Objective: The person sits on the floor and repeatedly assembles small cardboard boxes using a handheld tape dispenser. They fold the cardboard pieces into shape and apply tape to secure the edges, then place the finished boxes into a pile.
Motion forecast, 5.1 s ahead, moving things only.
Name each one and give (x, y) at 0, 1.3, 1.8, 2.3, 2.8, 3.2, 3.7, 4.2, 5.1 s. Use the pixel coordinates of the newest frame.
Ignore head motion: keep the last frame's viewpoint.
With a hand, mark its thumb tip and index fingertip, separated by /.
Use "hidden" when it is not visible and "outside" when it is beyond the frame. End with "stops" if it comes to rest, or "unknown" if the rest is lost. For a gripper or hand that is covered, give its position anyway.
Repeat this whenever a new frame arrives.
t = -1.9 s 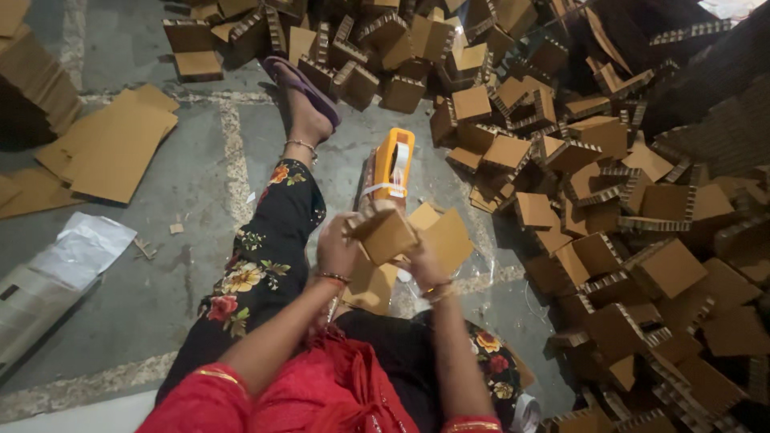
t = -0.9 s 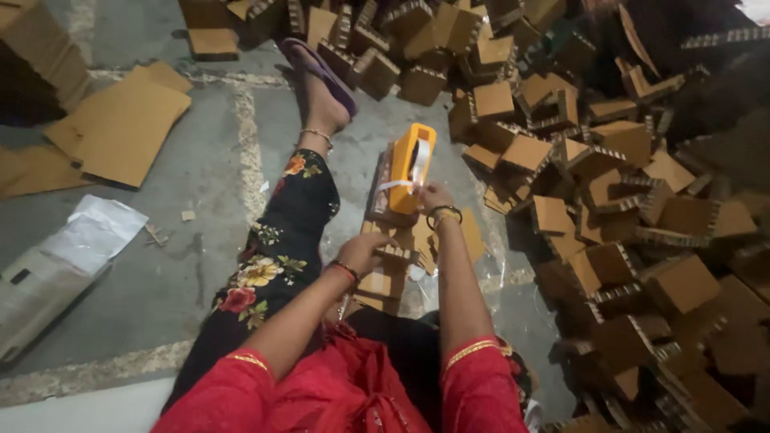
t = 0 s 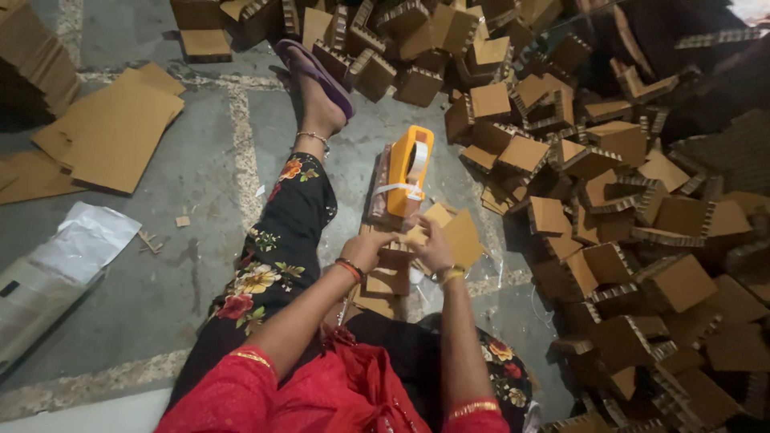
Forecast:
folded honeycomb cardboard corner piece: (390, 260) (391, 251) (395, 249) (395, 245) (396, 247) (402, 276) (409, 320) hidden hidden
folded honeycomb cardboard corner piece: (546, 216) (546, 216) (546, 216) (546, 216) (546, 216) (546, 216) (546, 216) (541, 212) (421, 263)
left hand: (376, 249)/(396, 235) (381, 251)/(389, 233) (376, 248)/(389, 233) (383, 245)/(391, 229) (379, 246)/(387, 231) (387, 272)/(398, 260) (372, 260)/(377, 263) (368, 297)/(370, 269) (367, 295)/(365, 270)
right hand: (404, 239)/(419, 223) (395, 254)/(401, 241) (419, 197)/(418, 205) (401, 250)/(407, 266) (405, 210)/(403, 214) (411, 262)/(407, 255) (420, 301)/(423, 276) (527, 190)/(526, 198) (429, 256)/(437, 246)

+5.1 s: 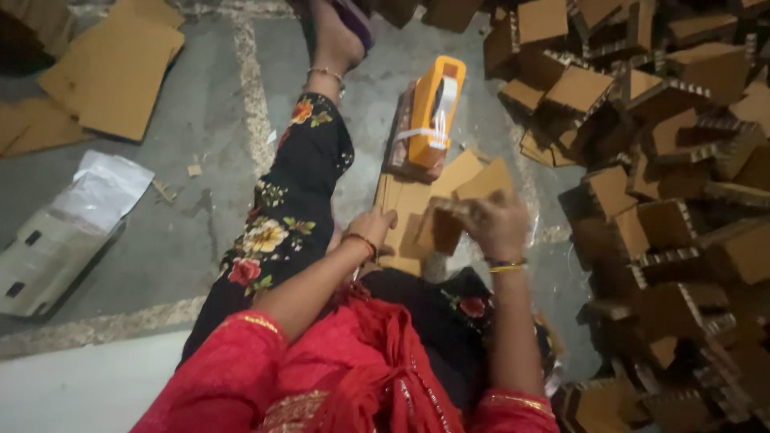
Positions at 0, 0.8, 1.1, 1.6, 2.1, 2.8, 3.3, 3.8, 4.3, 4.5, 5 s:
folded honeycomb cardboard corner piece: (450, 224) (410, 256) (412, 252) (411, 262) (412, 259) (415, 255) (416, 260) (424, 257) (416, 246) (419, 239) (419, 234)
thin flat cardboard sheet: (403, 216) hidden hidden hidden hidden (427, 209) (425, 216) (428, 206) (425, 212) (431, 208) hidden
thin flat cardboard sheet: (487, 185) (487, 185) (487, 185) (487, 185) (487, 185) (487, 185) (487, 185) (487, 185) (487, 185) (487, 185) (495, 200)
left hand: (391, 252)/(389, 227) (434, 192)/(438, 184) (425, 200)/(449, 164) (414, 203)/(413, 200) (413, 202)/(413, 199) (403, 199)/(403, 190) (409, 206)/(404, 194) (413, 200)/(416, 181) (413, 226)/(432, 213) (418, 226)/(428, 208) (409, 221)/(417, 206)
right hand: (459, 218)/(469, 207) (429, 240)/(425, 230) (430, 237)/(426, 217) (429, 235)/(430, 209) (430, 237)/(431, 212) (432, 240)/(426, 224) (432, 239)/(427, 228) (447, 239)/(440, 232) (439, 224)/(434, 209) (439, 223)/(443, 204) (485, 206)/(512, 204)

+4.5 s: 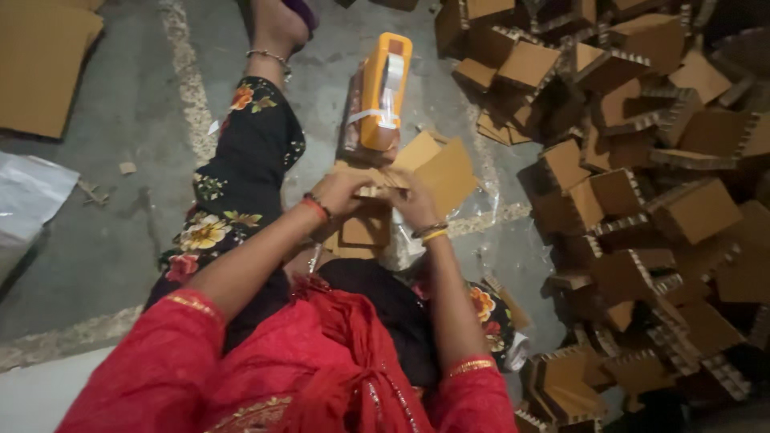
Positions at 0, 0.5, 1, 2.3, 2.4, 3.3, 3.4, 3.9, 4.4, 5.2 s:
folded honeycomb cardboard corner piece: (371, 213) (369, 206) (363, 213) (369, 202) (372, 202) (374, 199) (373, 199) (374, 191) (384, 196) (374, 218)
thin flat cardboard sheet: (446, 176) (445, 168) (413, 216) (359, 219) (359, 219) (357, 219) (356, 218) (362, 216) (369, 213) hidden
left hand: (368, 200)/(377, 181) (359, 196)/(365, 180) (356, 203)/(369, 185) (361, 186)/(353, 178) (325, 138)/(319, 138) (355, 192)/(364, 170) (352, 190)/(369, 166) (359, 183)/(371, 158) (360, 188)/(376, 169) (365, 217)/(376, 212)
right hand: (391, 196)/(395, 177) (438, 177)/(465, 173) (410, 221)/(414, 216) (371, 204)/(374, 196) (373, 205)/(377, 197) (380, 204)/(388, 194) (380, 206)/(389, 194) (405, 106)/(407, 111) (400, 195)/(412, 198) (404, 186)/(404, 182)

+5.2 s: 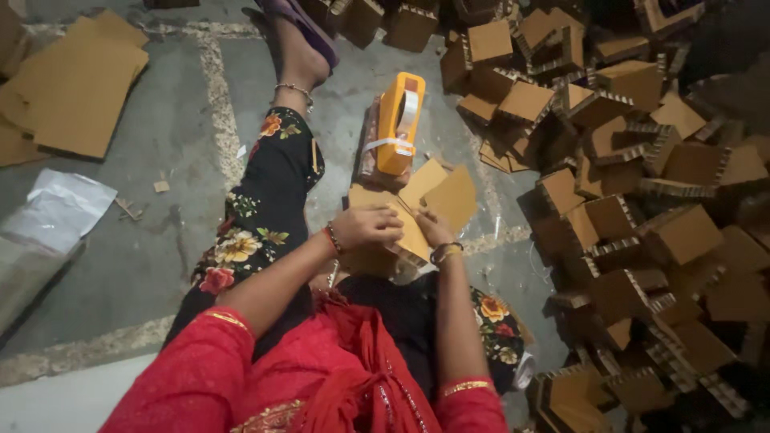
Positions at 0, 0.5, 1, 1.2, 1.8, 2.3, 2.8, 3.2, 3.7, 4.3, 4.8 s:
folded honeycomb cardboard corner piece: (391, 241) (374, 175) (381, 218) (378, 217) (388, 218) (386, 223) (389, 221) (384, 206) (383, 206) (394, 201) (387, 210)
left hand: (386, 239)/(396, 234) (361, 187)/(341, 180) (378, 217)/(381, 178) (376, 218)/(378, 196) (376, 214)/(385, 195) (371, 215)/(386, 198) (382, 216)/(393, 210) (388, 212)/(396, 176) (379, 197)/(382, 192) (384, 190)/(388, 182) (370, 202)/(379, 192)
right hand: (417, 211)/(417, 208) (386, 192)/(405, 177) (394, 216)/(401, 193) (406, 197)/(406, 186) (408, 223)/(405, 231) (410, 186)/(406, 183) (408, 195)/(411, 191) (383, 209)/(396, 195) (402, 130)/(408, 140) (392, 213)/(404, 209) (395, 191)/(391, 192)

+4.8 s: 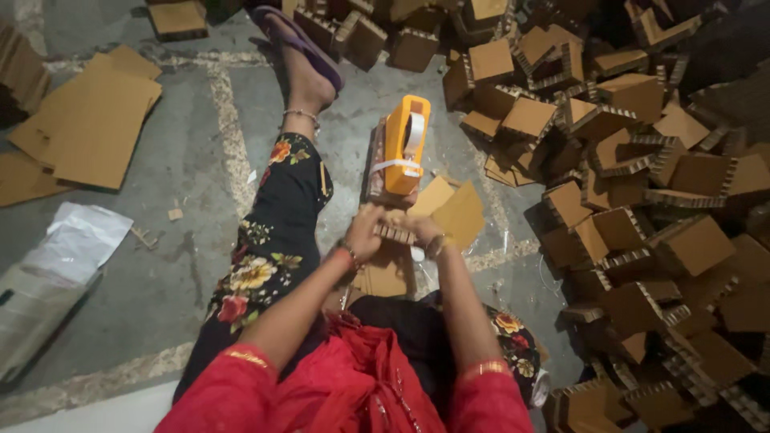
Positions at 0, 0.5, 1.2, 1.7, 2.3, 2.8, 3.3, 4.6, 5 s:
folded honeycomb cardboard corner piece: (392, 237) (407, 245) hidden hidden hidden hidden hidden hidden hidden
folded honeycomb cardboard corner piece: (608, 233) (608, 233) (616, 243) (611, 227) (379, 276) (385, 279) (380, 278) (383, 264) (388, 249)
thin flat cardboard sheet: (461, 215) (461, 215) (461, 215) (461, 215) (461, 215) (461, 215) (461, 215) (473, 239) (387, 270)
left hand: (375, 231)/(383, 221) (385, 247)/(383, 216) (367, 251)/(364, 245) (365, 250)/(361, 232) (367, 246)/(368, 213) (368, 237)/(371, 214) (373, 232)/(377, 218) (364, 251)/(378, 232) (360, 244)/(379, 227)
right hand: (399, 218)/(396, 218) (430, 240)/(444, 218) (584, 237)/(601, 243) (612, 232)/(643, 245) (396, 267)/(384, 249) (407, 269)/(393, 253) (401, 260)/(388, 242) (486, 259)/(486, 216) (388, 265)/(408, 251)

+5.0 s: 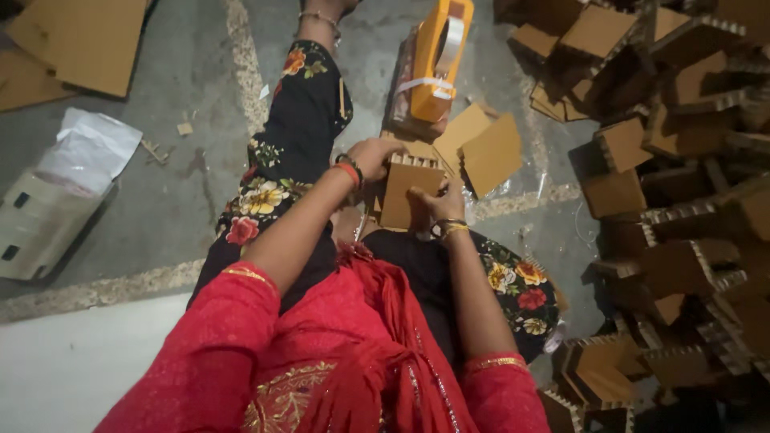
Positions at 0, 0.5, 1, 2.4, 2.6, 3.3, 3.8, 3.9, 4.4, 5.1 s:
folded honeycomb cardboard corner piece: (413, 174) (404, 177) (409, 173) (407, 165) (409, 175) (409, 107) (394, 155) (395, 155) (396, 159) (404, 160)
thin flat cardboard sheet: (410, 197) (394, 197) (398, 191) hidden hidden hidden hidden hidden hidden hidden
left hand: (383, 168)/(404, 151) (393, 174)/(404, 149) (402, 171)/(405, 146) (392, 158)/(415, 135) (406, 161)/(418, 158) (391, 109)/(371, 94) (389, 142)/(403, 126) (387, 142)/(403, 128) (395, 141)/(405, 126) (394, 143)/(409, 132)
right hand: (412, 193)/(434, 180) (402, 181)/(432, 166) (414, 175)/(430, 159) (430, 129)/(432, 132) (431, 144)/(429, 141) (403, 122)/(434, 108) (426, 121)/(425, 108) (448, 87)/(449, 86) (416, 148)/(420, 156) (431, 102)/(429, 102)

